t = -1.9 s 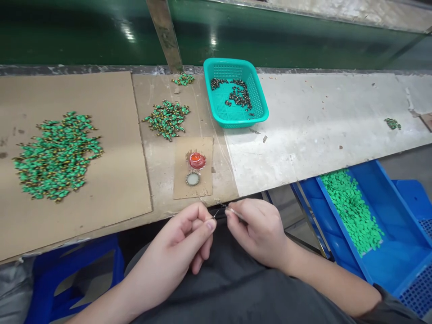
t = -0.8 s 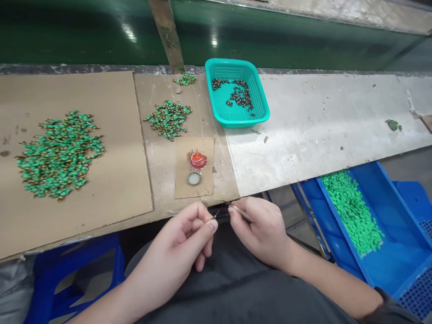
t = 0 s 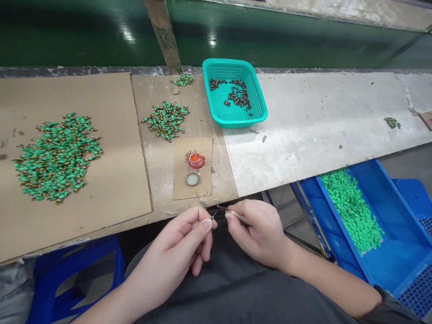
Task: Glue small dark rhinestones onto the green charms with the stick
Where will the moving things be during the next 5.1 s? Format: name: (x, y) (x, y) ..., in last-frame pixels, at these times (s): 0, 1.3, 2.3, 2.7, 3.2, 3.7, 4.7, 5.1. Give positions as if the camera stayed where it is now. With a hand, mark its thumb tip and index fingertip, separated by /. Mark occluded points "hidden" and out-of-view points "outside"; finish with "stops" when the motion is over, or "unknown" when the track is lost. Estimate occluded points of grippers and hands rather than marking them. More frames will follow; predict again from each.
thin wooden stick with metal tip: (213, 215) (184, 211) (214, 224) (261, 149) (247, 149) (228, 143) stops
small knife with pale handle: (236, 215) (289, 119) (284, 115) stops
small green charm: hidden hidden hidden hidden hidden (108, 155) (160, 189) (164, 188)
left hand: (219, 216)/(209, 238) (189, 204)/(191, 217) (125, 240)/(152, 217) (110, 154)/(103, 162) (75, 114)/(64, 111) (104, 157)/(96, 153) (162, 193)/(154, 196) (164, 187)/(158, 194)
right hand: (230, 213)/(229, 225) (282, 108)/(284, 116) (218, 259)/(210, 221) (248, 146)/(243, 152) (244, 147)/(245, 153) (213, 141)/(224, 151) (216, 141)/(226, 151) (217, 142)/(227, 150)

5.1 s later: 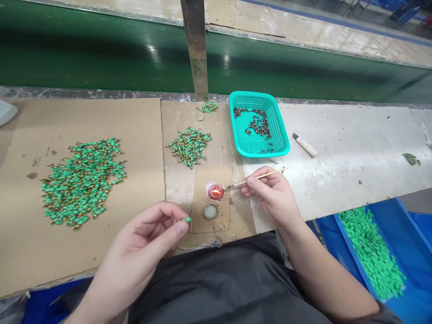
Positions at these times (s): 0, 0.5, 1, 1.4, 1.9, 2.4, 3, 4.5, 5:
thin wooden stick with metal tip: (255, 178) (262, 179) (254, 184) (246, 199) (260, 211) (269, 213) (282, 216) (294, 147) (252, 124)
small green charm: (187, 220) (187, 214) (189, 210) (182, 230) (193, 244) (198, 244) (200, 246) (188, 223) (187, 223)
left hand: (188, 221)/(180, 224) (199, 219)/(185, 219) (201, 211)/(192, 217) (186, 228)/(181, 233) (202, 245)/(194, 247) (207, 243)/(199, 244) (209, 242)/(202, 247) (195, 226)/(185, 228) unknown
right hand: (244, 176)/(250, 182) (246, 178)/(253, 183) (232, 191)/(235, 191) (224, 209)/(225, 212) (236, 220)/(240, 224) (235, 228)/(240, 230) (238, 234)/(247, 236) (276, 121)/(260, 121) (252, 127)/(242, 133)

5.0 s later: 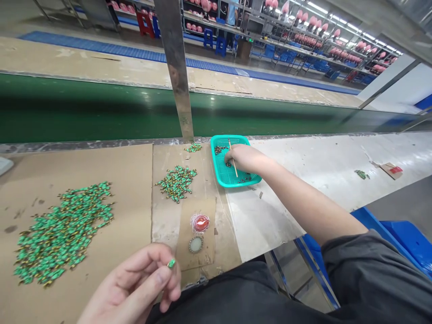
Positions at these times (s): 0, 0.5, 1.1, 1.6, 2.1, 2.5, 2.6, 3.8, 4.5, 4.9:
thin wooden stick with metal tip: (234, 158) (233, 160) (235, 262) (230, 276) (227, 275) (237, 278) (237, 280) (239, 268) (235, 275) (234, 272)
small green charm: (174, 258) (173, 258) (184, 277) (184, 284) (185, 288) (188, 286) (190, 286) (189, 275) stops
small dark rhinestone: hidden hidden (195, 264) (187, 285) (186, 291) (194, 283) (197, 282) (193, 271) stops
right hand: (233, 161)/(226, 166) (227, 162)/(229, 165) (193, 269)/(194, 279) (187, 282)/(185, 298) (188, 288)/(179, 305) (189, 289)/(186, 292) (190, 292)/(190, 298) (179, 293)/(198, 279) (191, 275)/(194, 288) (191, 273)/(195, 288)

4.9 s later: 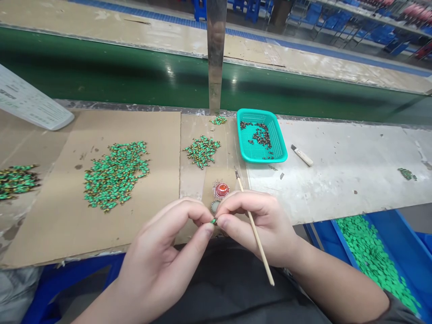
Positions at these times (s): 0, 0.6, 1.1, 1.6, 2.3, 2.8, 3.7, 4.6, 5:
thin wooden stick with metal tip: (254, 228) (253, 233) (287, 206) (287, 203) (268, 184) (255, 179) (274, 197) (278, 203) (279, 203)
small green charm: hidden hidden hidden hidden (190, 194) (204, 203) (213, 222) (214, 228) (215, 230)
left hand: (200, 224)/(209, 232) (206, 224)/(211, 237) (202, 163)/(201, 167) (144, 168)/(134, 172) (192, 193)/(182, 195) (212, 208)/(200, 210) (218, 216)/(212, 231) (221, 224)/(212, 235) (221, 225)/(213, 236)
right hand: (215, 221)/(219, 232) (219, 222)/(219, 235) (259, 181)/(240, 192) (261, 191)/(256, 193) (248, 183)/(242, 186) (241, 178)/(244, 184) (246, 206)/(254, 207) (244, 218)/(252, 215) (243, 216)/(253, 215)

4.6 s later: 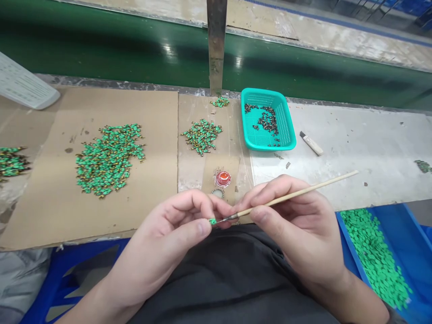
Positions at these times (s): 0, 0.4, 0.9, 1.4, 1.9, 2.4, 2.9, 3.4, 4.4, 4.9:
thin wooden stick with metal tip: (289, 196) (289, 196) (288, 194) (288, 193) (291, 194) (288, 134) (256, 121) (287, 169) (268, 219) (262, 219)
small green charm: (212, 221) (213, 222) (213, 222) (212, 221) (212, 217) (196, 203) (195, 203) (200, 206) (214, 216) (215, 218)
small dark rhinestone: hidden hidden hidden hidden hidden hidden hidden (246, 168) (219, 215) (219, 214)
left hand: (219, 216)/(210, 227) (220, 217)/(211, 229) (221, 217)/(212, 228) (220, 216)/(212, 226) (217, 213)/(210, 224) (195, 196)/(193, 207) (198, 196)/(191, 209) (206, 204)/(200, 212) (220, 213)/(210, 227) (221, 213)/(211, 230)
right hand: (246, 211)/(257, 209) (246, 209)/(257, 209) (245, 208)/(258, 209) (244, 209)/(258, 210) (246, 211)/(258, 209) (274, 114)/(263, 120) (243, 126)/(246, 122) (248, 168)/(253, 168) (220, 218)/(220, 224) (225, 221)/(216, 229)

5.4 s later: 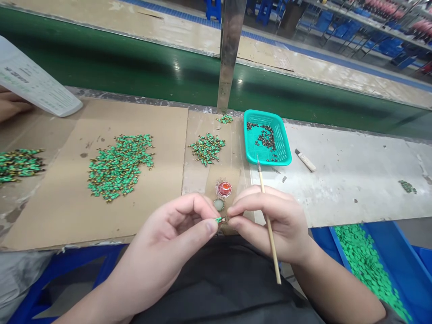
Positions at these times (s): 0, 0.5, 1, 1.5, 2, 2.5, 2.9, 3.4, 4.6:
thin wooden stick with metal tip: (269, 223) (262, 226) (262, 227) (268, 228) (263, 228) (265, 226) (283, 211) (307, 208) (260, 180)
small green charm: (219, 220) (220, 222) (220, 225) (223, 223) (223, 221) (228, 216) hidden hidden hidden
left hand: (223, 219)/(212, 235) (228, 220)/(216, 236) (223, 220)/(214, 239) (211, 224)/(221, 233) (210, 223)/(220, 231) (219, 214)/(223, 223) (205, 150)/(202, 145) (149, 139)/(143, 134) (196, 192)/(188, 197)
right hand: (226, 220)/(228, 222) (226, 223)/(224, 232) (227, 226)/(223, 235) (225, 223)/(230, 231) (225, 221)/(227, 229) (233, 215)/(234, 222) (258, 193)/(252, 205) (280, 186)/(263, 190) (245, 178)/(247, 184)

